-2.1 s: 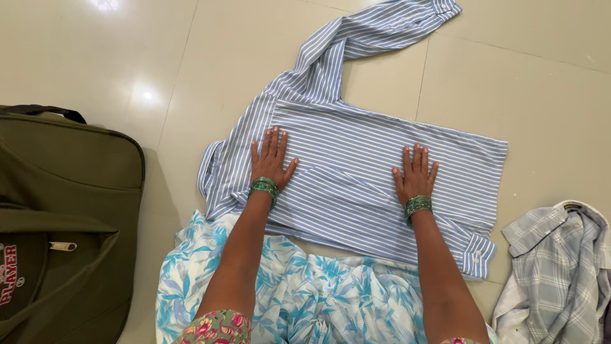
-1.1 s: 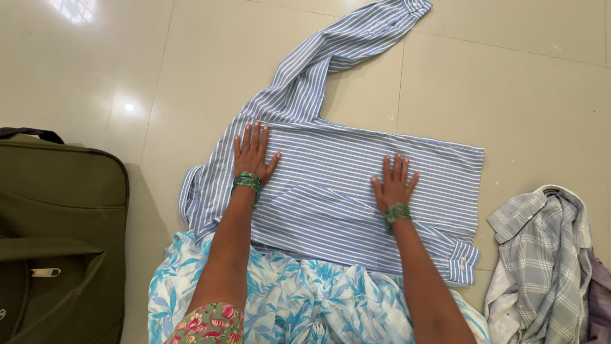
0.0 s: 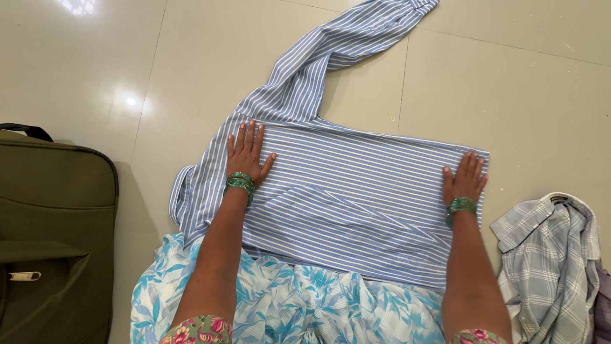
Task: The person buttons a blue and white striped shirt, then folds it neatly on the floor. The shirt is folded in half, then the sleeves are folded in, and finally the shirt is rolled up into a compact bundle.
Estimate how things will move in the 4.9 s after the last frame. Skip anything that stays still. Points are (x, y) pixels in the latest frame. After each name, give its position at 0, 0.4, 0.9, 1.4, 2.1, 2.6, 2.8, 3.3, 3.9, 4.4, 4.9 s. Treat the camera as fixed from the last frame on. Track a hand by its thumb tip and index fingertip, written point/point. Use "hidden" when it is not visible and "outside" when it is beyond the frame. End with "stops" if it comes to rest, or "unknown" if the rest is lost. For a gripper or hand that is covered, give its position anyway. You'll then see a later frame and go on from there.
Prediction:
left hand: (274, 153)/(261, 126) (275, 152)/(262, 124) (279, 153)/(269, 127) (251, 140)/(241, 115) (274, 154)/(261, 127) (272, 154)/(260, 127) (272, 154)/(261, 128) (272, 155)/(260, 128) (272, 154)/(261, 127) (272, 154)/(260, 128) (294, 161)/(287, 135)
right hand: (447, 167)/(469, 153) (364, 172)/(378, 147) (370, 173)/(384, 150) (370, 173)/(383, 150) (360, 169)/(375, 147) (367, 170)/(380, 145) (413, 167)/(430, 146) (443, 163)/(468, 150) (426, 186)/(442, 165) (373, 183)/(383, 158) (366, 180)/(374, 157)

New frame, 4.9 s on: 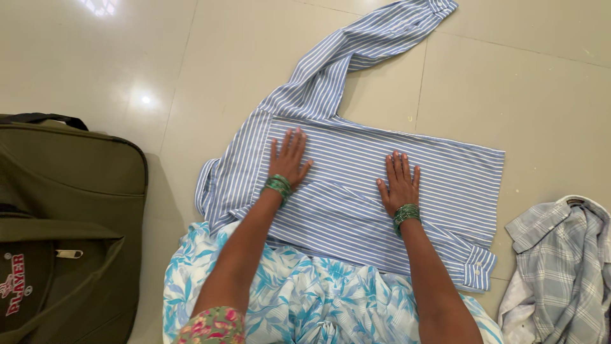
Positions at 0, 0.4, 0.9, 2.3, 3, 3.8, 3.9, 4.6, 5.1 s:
blue and white striped shirt: (344, 175) (344, 175) (344, 175) (344, 175) (344, 176) (345, 223) (342, 224) (336, 220) (333, 218)
left hand: (309, 160)/(302, 134) (274, 142)/(264, 118) (295, 152)/(285, 127) (288, 149)/(282, 126) (259, 107)/(254, 105) (244, 194)/(240, 186) (244, 204)/(240, 195) (253, 211)/(246, 202) (253, 210)/(253, 195)
right hand: (380, 179)/(388, 156) (378, 178)/(386, 155) (378, 178)/(386, 155) (461, 174)/(477, 156) (469, 160)/(474, 151) (485, 257)/(484, 246) (483, 265)/(481, 255) (343, 155)/(358, 142) (368, 163)/(369, 153)

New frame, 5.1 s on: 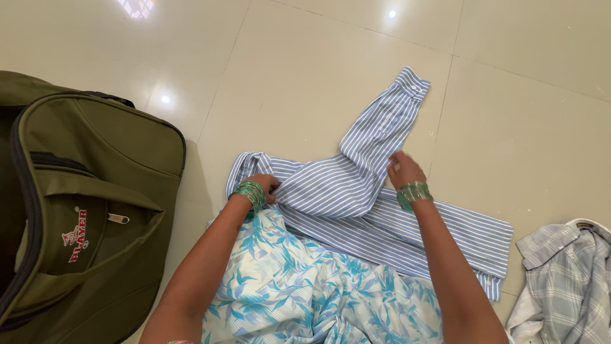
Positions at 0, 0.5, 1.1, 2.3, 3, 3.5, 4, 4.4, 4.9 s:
blue and white striped shirt: (358, 208) (359, 203) (364, 214) (372, 219) (377, 225) (375, 223) (371, 220) (367, 218) (364, 217)
left hand: (275, 203)/(275, 190) (275, 205)/(276, 192) (273, 204)/(275, 194) (277, 198)/(284, 188) (277, 192)/(280, 190) (292, 200)/(283, 192) (354, 195)/(349, 190) (345, 186)/(339, 180) (325, 188)/(311, 184)
right hand: (387, 169)/(389, 160) (383, 143)/(379, 137) (443, 255)/(450, 249) (567, 226)/(593, 201) (572, 254)/(582, 247) (530, 260)/(541, 249) (544, 257)/(548, 251) (494, 254)/(499, 248) (489, 253)/(492, 246)

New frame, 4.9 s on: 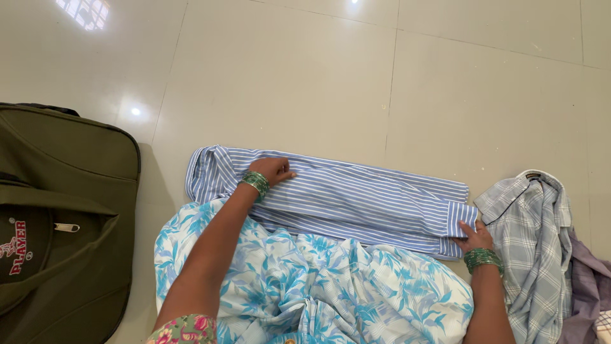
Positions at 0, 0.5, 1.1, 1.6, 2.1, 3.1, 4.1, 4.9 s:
blue and white striped shirt: (331, 197) (331, 196) (330, 191) (334, 171) (325, 165) stops
left hand: (296, 176)/(283, 174) (271, 185)/(267, 176) (265, 184)/(265, 173) (256, 157)/(254, 149) (329, 181)/(326, 154) (298, 166)/(295, 143) (301, 165)/(298, 142) (258, 133)/(251, 113)
right hand: (459, 218)/(461, 211) (456, 217)/(460, 212) (411, 237)/(421, 208) (417, 208)/(424, 171) (410, 200)/(420, 167) (329, 177)/(334, 153) (337, 168)/(344, 145) (339, 169)/(344, 148)

